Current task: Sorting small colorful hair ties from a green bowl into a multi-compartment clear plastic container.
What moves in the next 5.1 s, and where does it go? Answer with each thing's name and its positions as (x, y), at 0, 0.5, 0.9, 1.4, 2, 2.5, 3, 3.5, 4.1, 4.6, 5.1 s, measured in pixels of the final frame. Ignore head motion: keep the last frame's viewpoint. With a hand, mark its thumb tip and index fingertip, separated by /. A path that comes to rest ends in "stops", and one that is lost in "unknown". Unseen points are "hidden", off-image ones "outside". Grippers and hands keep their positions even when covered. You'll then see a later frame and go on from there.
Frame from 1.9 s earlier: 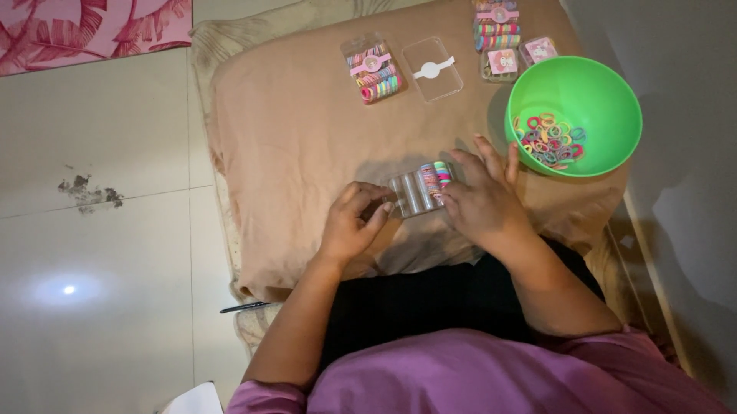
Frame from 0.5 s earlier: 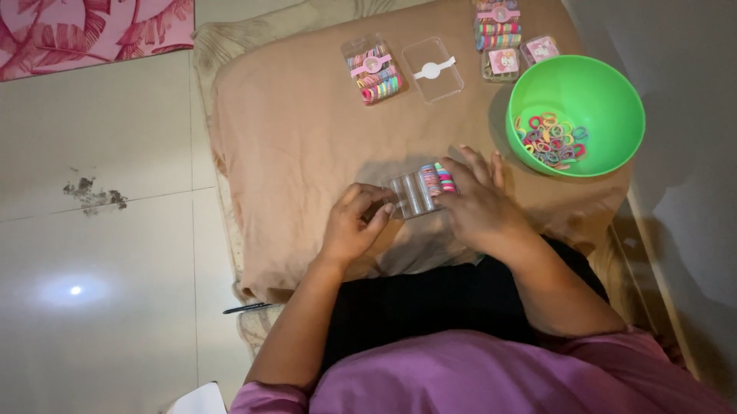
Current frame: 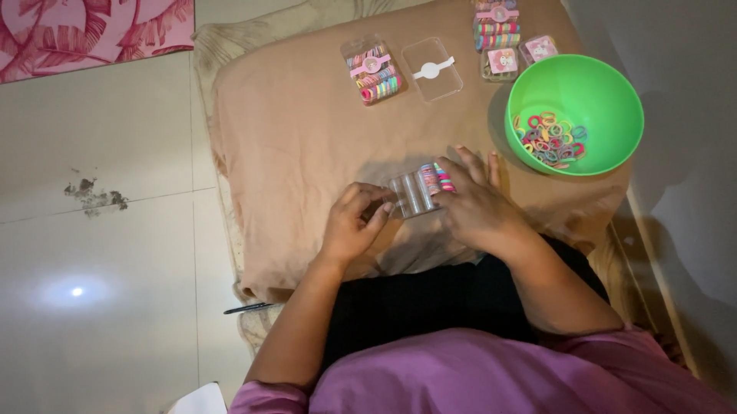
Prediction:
light pink hair tie: hidden hidden hidden hidden hidden hidden hidden hidden hidden (573, 127) (468, 179)
left hand: (391, 205)/(387, 196) (390, 205)/(385, 194) (389, 207)/(390, 186) (396, 214)/(392, 181) (406, 230)/(392, 172) (407, 226)/(393, 168) (405, 222)/(391, 173) stops
right hand: (448, 219)/(438, 205) (453, 210)/(447, 197) (521, 169)/(529, 140) (520, 167)/(521, 148) (550, 142)/(547, 136) (545, 143)/(552, 146) (588, 135)/(579, 125) (581, 132)/(580, 124) (560, 148)/(561, 150) (573, 128)/(577, 126) (469, 180)/(472, 172)

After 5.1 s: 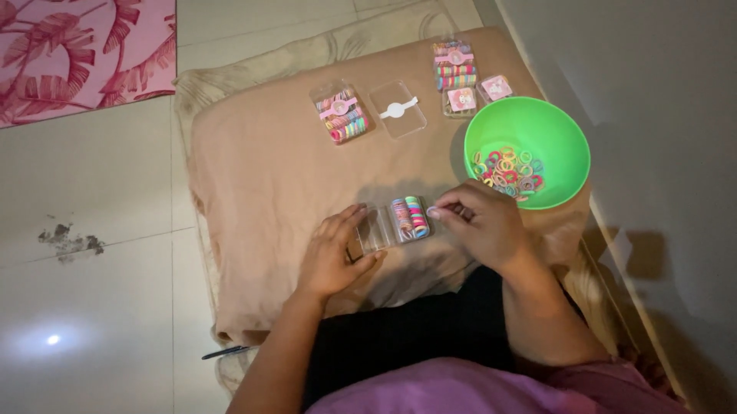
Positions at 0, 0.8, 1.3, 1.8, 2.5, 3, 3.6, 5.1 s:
light pink hair tie: (433, 213) (406, 229) hidden hidden hidden hidden hidden hidden
left hand: (378, 257)/(365, 211) (379, 256)/(368, 210) (380, 255)/(367, 211) (378, 257)/(366, 211) (378, 255)/(367, 209) (379, 255)/(367, 210) (379, 257)/(367, 210) (374, 229)/(372, 223)
right hand: (435, 213)/(436, 206) (414, 234)/(412, 226) (408, 232)/(408, 224) (412, 238)/(408, 230) (414, 245)/(414, 228) (406, 245)/(408, 232) (407, 246)/(411, 232) (412, 248)/(411, 233)

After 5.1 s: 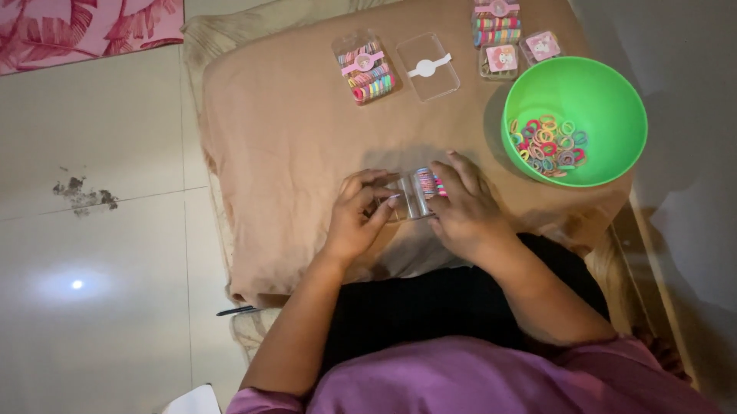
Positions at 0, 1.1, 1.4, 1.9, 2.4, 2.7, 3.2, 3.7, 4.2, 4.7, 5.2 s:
light pink hair tie: hidden hidden (441, 192) (415, 205) (404, 204) (401, 207) (408, 197) (400, 202) stops
right hand: (434, 222)/(435, 206) (440, 215)/(445, 208) (444, 200)/(447, 194) (421, 204)/(420, 198) (409, 205)/(408, 200) (408, 209)/(406, 202) (416, 199)/(415, 190) (408, 205)/(410, 202) (418, 208)/(408, 200) (439, 217)/(437, 216) (432, 231)/(432, 214)

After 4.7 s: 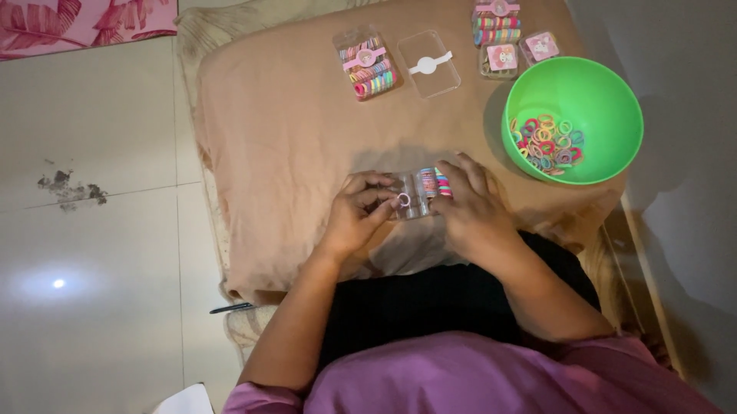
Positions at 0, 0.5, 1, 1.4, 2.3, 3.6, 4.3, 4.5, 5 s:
right hand: (440, 213)/(438, 212) (433, 227)/(433, 210) (440, 223)/(435, 215) (438, 233)/(434, 211) (442, 224)/(438, 208) stops

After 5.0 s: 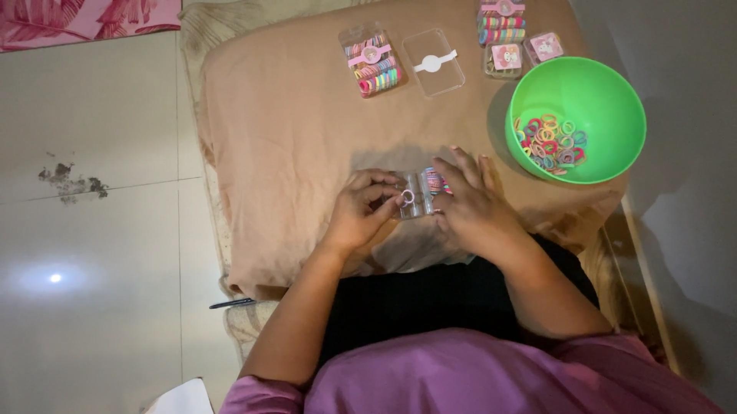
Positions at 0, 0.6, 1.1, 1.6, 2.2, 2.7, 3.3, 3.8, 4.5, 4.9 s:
red hair tie: hidden (445, 201) (528, 142) hidden hidden hidden hidden hidden hidden hidden
right hand: (439, 222)/(442, 208) (449, 205)/(447, 198) (539, 147)/(533, 141) (411, 196)/(412, 190) (425, 190)/(422, 185) (445, 223)/(444, 208) (446, 225)/(441, 203) (446, 225)/(439, 202) (441, 222)/(445, 210) (436, 224)/(445, 210)

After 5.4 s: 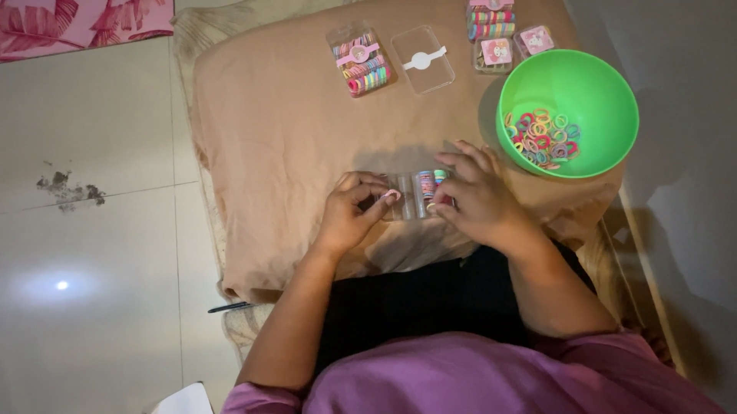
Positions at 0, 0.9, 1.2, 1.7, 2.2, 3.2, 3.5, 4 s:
right hand: (437, 210)/(443, 201) (430, 206)/(432, 189) (430, 206)/(433, 187) (430, 205)/(436, 187) (434, 204)/(440, 185) (444, 203)/(449, 199) (434, 209)/(442, 207) (436, 212)/(440, 207)

